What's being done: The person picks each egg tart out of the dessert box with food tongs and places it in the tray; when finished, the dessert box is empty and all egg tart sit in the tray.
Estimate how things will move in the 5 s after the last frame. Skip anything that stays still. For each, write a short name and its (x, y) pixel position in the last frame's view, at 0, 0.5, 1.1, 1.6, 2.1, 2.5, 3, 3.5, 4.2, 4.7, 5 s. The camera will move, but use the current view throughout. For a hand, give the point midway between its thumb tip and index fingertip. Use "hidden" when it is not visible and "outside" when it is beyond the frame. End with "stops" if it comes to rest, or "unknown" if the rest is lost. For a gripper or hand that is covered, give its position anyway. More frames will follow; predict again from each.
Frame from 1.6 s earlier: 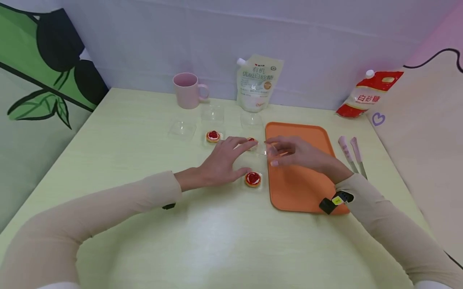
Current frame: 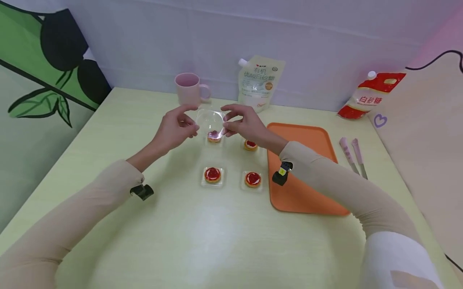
clear plastic dome lid: (211, 123) (184, 136) (173, 150) stops
pink-tipped metal food tongs: (355, 160) (355, 160) (355, 160) (355, 160) (355, 160) (355, 160) (355, 160) (358, 159) (356, 154) (333, 128) (290, 116)
left hand: (193, 118) (167, 134) (157, 147) (157, 147) (150, 137) (169, 123) (201, 132) (208, 135) stops
right hand: (216, 117) (189, 134) (176, 146) (177, 144) (199, 118) (263, 97) (329, 118) (346, 148) (348, 151) (324, 131) (285, 126)

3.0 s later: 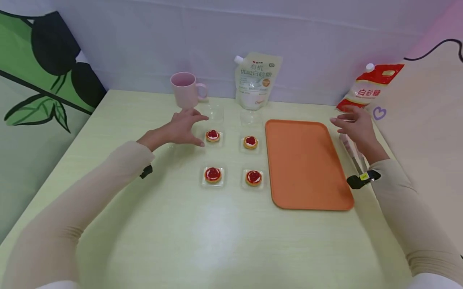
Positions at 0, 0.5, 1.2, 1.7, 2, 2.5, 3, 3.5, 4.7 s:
pink-tipped metal food tongs: (355, 159) (356, 157) (355, 152) (330, 128) (287, 119) (238, 126) (229, 127) (225, 125) (211, 119)
right hand: (328, 113) (346, 143) (347, 146) (322, 127) (284, 123) (234, 130) (226, 131) (224, 127) (202, 117)

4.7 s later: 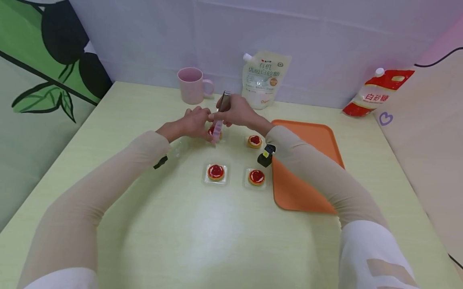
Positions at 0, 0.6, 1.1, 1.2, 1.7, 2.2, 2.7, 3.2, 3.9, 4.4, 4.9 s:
pink-tipped metal food tongs: (221, 116) (222, 114) (224, 114) (225, 114) (234, 108) (269, 101) (318, 112) (362, 126) (386, 144) (383, 142) (368, 134)
egg tart with red topping: (214, 132) (214, 132) (214, 131) (214, 130) (221, 126) (249, 116) (294, 122) (334, 132) (356, 150) (352, 148) (338, 140)
right hand: (208, 114) (209, 125) (210, 122) (210, 122) (219, 115) (252, 106) (297, 114) (338, 125) (361, 144) (359, 141) (343, 133)

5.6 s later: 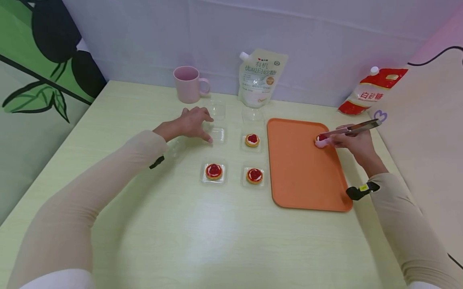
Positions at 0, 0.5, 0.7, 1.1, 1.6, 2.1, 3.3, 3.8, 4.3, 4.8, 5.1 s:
pink-tipped metal food tongs: (349, 132) (347, 131) (349, 130) (351, 127) (340, 122) (307, 122) (229, 149) (226, 149) (230, 150) (261, 131) (290, 117)
egg tart with red topping: (213, 171) (213, 171) (213, 171) (213, 171) (213, 171) (213, 171) (213, 171) (210, 170) (213, 169) (235, 149) (262, 132)
right hand: (325, 131) (325, 131) (327, 129) (326, 125) (313, 121) (280, 125) (211, 159) (209, 160) (213, 159) (242, 139) (268, 123)

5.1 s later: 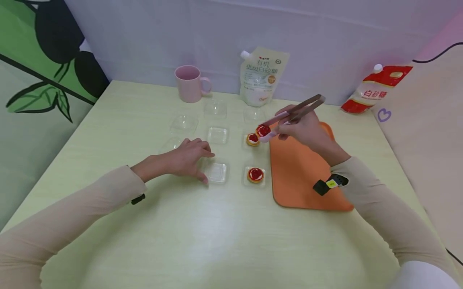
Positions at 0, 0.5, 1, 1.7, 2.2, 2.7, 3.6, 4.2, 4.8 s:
pink-tipped metal food tongs: (292, 116) (320, 111) (322, 119) (324, 118) (328, 112) (320, 117) (285, 154) (277, 158) (278, 158)
egg tart with red topping: (263, 131) (294, 124) (299, 132) stops
left hand: (204, 169) (205, 169) (205, 169) (205, 169) (206, 168) (224, 163) (246, 173) stops
right hand: (268, 122) (298, 116) (303, 123) (303, 121) (305, 114) (295, 121) (263, 162) (255, 166) (258, 166)

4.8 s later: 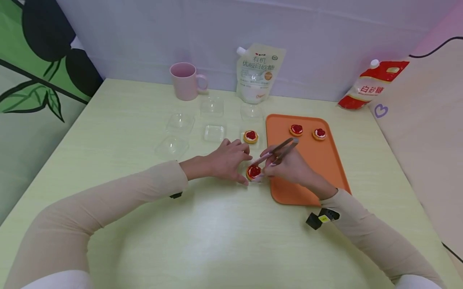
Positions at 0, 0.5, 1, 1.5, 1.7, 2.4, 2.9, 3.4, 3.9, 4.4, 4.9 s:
pink-tipped metal food tongs: (276, 156) (292, 147) (327, 133) (325, 135) (324, 135) (327, 132) (329, 128) (315, 120) (286, 116) (271, 118) (267, 118)
egg tart with red topping: (254, 172) (266, 161) (298, 142) (299, 146) (298, 147) (297, 147) (297, 147) (297, 147) (297, 147) (297, 147) hidden
left hand: (244, 172) (244, 172) (244, 172) (244, 172) (243, 172) (243, 172) (243, 172) (241, 145) (241, 135) stops
right hand: (256, 164) (271, 153) (301, 135) (302, 136) (302, 136) (304, 135) (305, 129) (291, 124) (265, 122) (254, 124) (251, 125)

